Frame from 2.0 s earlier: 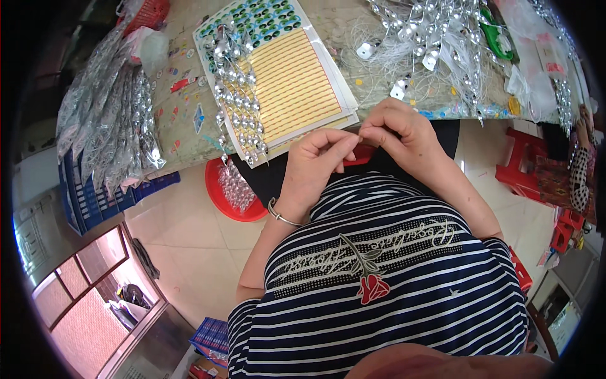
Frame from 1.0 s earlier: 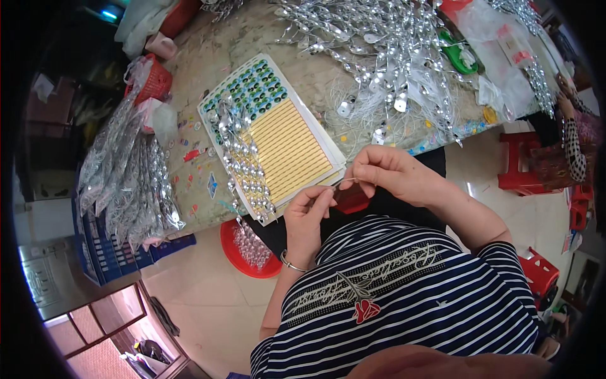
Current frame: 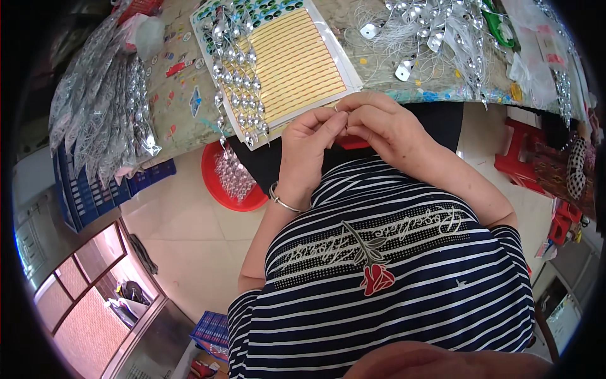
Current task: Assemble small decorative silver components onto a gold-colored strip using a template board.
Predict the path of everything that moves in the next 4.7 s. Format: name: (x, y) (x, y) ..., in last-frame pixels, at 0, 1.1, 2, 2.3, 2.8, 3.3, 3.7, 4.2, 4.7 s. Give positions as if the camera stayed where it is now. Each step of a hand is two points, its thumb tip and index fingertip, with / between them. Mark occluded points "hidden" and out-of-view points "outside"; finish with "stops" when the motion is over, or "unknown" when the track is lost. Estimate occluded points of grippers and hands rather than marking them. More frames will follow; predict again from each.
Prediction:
thin white string: (337, 108) (350, 112) (351, 110) (351, 112) (354, 112) (352, 108) (343, 131) (365, 131) (364, 127)
left hand: (340, 117)/(344, 117) (350, 123)/(350, 122) (350, 120)/(349, 117) (349, 121)/(351, 116) (353, 121)/(356, 119) (349, 118)/(353, 117) (337, 133)/(341, 138) (359, 136)/(360, 133) (359, 131)/(359, 129)
right hand: (354, 133)/(351, 123) (368, 97)/(366, 101) (365, 115)/(365, 109) (365, 117)/(363, 111) (365, 117)/(366, 111) (361, 113)/(360, 112) (347, 134)/(347, 128) (370, 131)/(368, 127) (371, 122)/(368, 121)

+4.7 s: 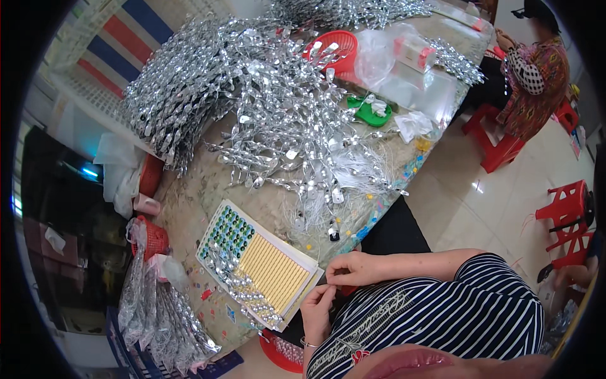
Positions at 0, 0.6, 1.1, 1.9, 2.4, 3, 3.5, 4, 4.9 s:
thin white string: (332, 285) (325, 283) (330, 287) (336, 291) (346, 294) (331, 293) (335, 298) (333, 294) (315, 298)
left hand: (332, 288)/(333, 287) (329, 288)/(329, 286) (335, 293)/(340, 287) (333, 296)/(338, 294) (340, 301)/(344, 299) (335, 309)/(340, 303) (336, 315)/(340, 308) (329, 300)/(333, 296) (322, 308)/(323, 303)
right hand: (331, 282)/(332, 281) (325, 277)/(325, 282) (332, 207)/(338, 211) (340, 291)/(343, 292) (353, 292)/(355, 290) (327, 278)/(333, 281) (334, 285)/(339, 286) (333, 292)/(337, 290) (320, 296)/(324, 292)

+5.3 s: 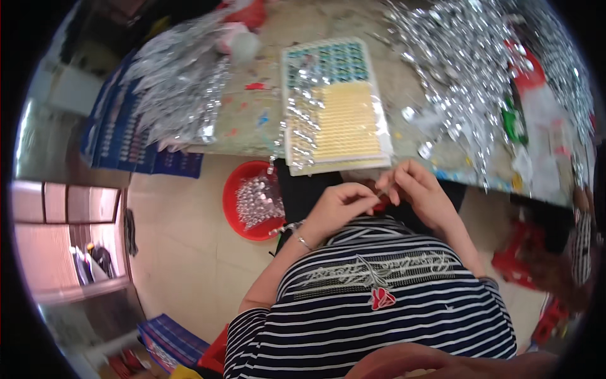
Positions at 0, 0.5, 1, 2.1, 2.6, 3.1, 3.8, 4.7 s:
twisted silver spiral rod: (292, 226) (335, 201) (329, 99) (354, 111) stops
twisted silver spiral rod: hidden hidden hidden (512, 61) (380, 132) (370, 176) (364, 180) (365, 173)
thin white string: hidden hidden hidden hidden hidden hidden (403, 100) (448, 87)
left hand: (374, 202)/(376, 201) (336, 215)/(341, 210) (328, 123)/(325, 113) (340, 151)/(344, 142) (375, 151)/(374, 126) (365, 183)/(369, 181) (365, 187)/(371, 181) (360, 182)/(365, 185)
right hand: (398, 172)/(395, 179) (417, 94)/(416, 104) (438, 76)/(432, 74) (523, 54)/(512, 42) (383, 141)/(375, 140) (404, 98)/(405, 92) (402, 97)/(407, 96) (464, 75)/(453, 70)

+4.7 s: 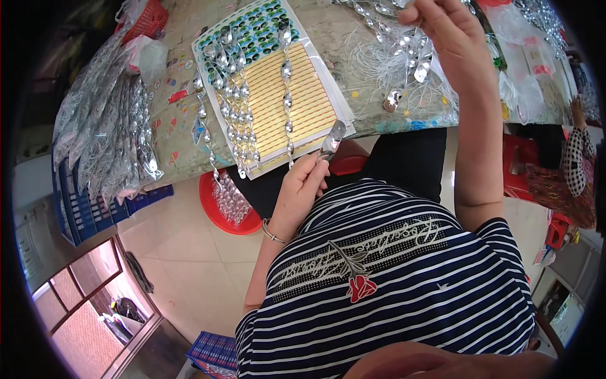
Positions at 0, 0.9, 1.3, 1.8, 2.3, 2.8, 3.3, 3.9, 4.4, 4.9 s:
twisted silver spiral rod: (327, 151) (313, 130) (315, 130) (317, 130) (316, 131) (317, 133) (323, 144) (322, 153) (321, 148) (314, 147)
thin white string: (404, 24) (325, 117) (326, 114) (331, 117) (331, 120) (338, 116) (338, 120) (336, 133) (338, 131) (338, 142)
left hand: (325, 165)/(331, 163) (320, 154)/(311, 126) (323, 158)/(313, 126) (325, 159)/(315, 129) (324, 160)/(314, 130) (325, 161)/(314, 129) (329, 165)/(324, 133) (331, 162)/(327, 133) (327, 161)/(326, 136) (316, 161)/(313, 135)
right hand: (424, 5)/(407, 1) (339, 122)/(331, 116) (340, 122)/(337, 113) (338, 123)/(337, 115) (339, 129)/(336, 118) (339, 127)/(337, 115) (337, 129)/(334, 121) (339, 141)/(334, 132) (341, 140)/(340, 125) (368, 131)/(362, 118)

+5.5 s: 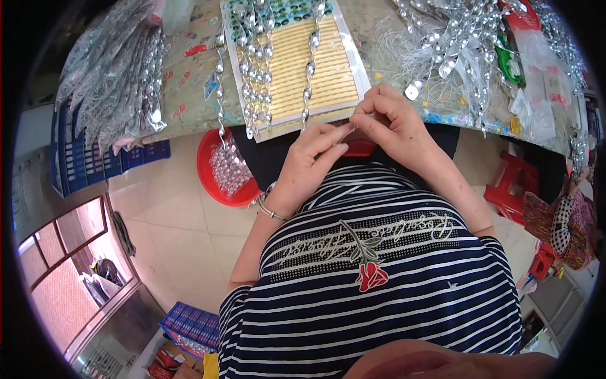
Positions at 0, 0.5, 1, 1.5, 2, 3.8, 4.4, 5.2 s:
twisted silver spiral rod: (343, 135) (346, 145) (350, 155) (324, 171) hidden (265, 189) (265, 191) (270, 196)
thin white string: (354, 127) (360, 146) (362, 135) (357, 158) (368, 122) (356, 124) (361, 120) (368, 116)
left hand: (344, 152)/(349, 131) (348, 158)/(356, 145) (353, 145)/(359, 146) (326, 158)/(329, 159) (347, 129)/(352, 126) (357, 140)/(361, 141) (359, 146)/(363, 147) (358, 126)/(363, 126)
right hand: (357, 119)/(360, 117) (349, 129)/(349, 134) (362, 121)/(360, 125) (391, 153)/(388, 150) (384, 116)/(380, 113) (369, 112)/(361, 114) (363, 123)/(357, 121) (380, 110)/(369, 110)

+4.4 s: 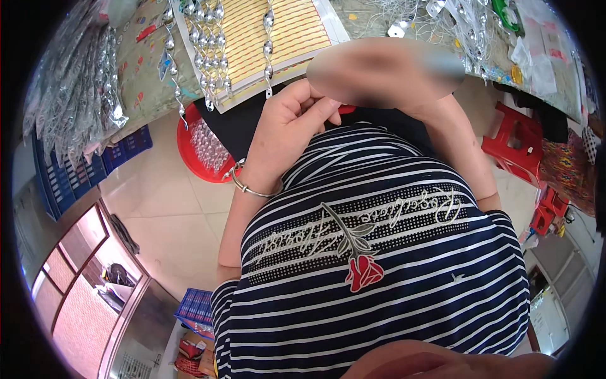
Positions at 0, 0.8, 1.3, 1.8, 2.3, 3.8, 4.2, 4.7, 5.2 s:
thin white string: (335, 69) (342, 63) (341, 69) (337, 68) (339, 67) (356, 74) (330, 71) (326, 70) (323, 71)
left hand: (336, 100)/(342, 101) (332, 77)/(338, 76) (328, 79)/(336, 79) (329, 77)/(334, 78) (327, 75)/(333, 76) (336, 89)/(338, 87) (329, 83)/(335, 82) (325, 81)/(333, 81) (320, 82)/(330, 81)
right hand: (338, 72)/(330, 71) (357, 54)/(343, 56) (361, 55)/(340, 64) (349, 70)/(341, 69) (349, 66)/(342, 67) (381, 61)/(369, 71) (351, 97)/(346, 87) (346, 98)/(339, 85) (341, 100)/(335, 89)

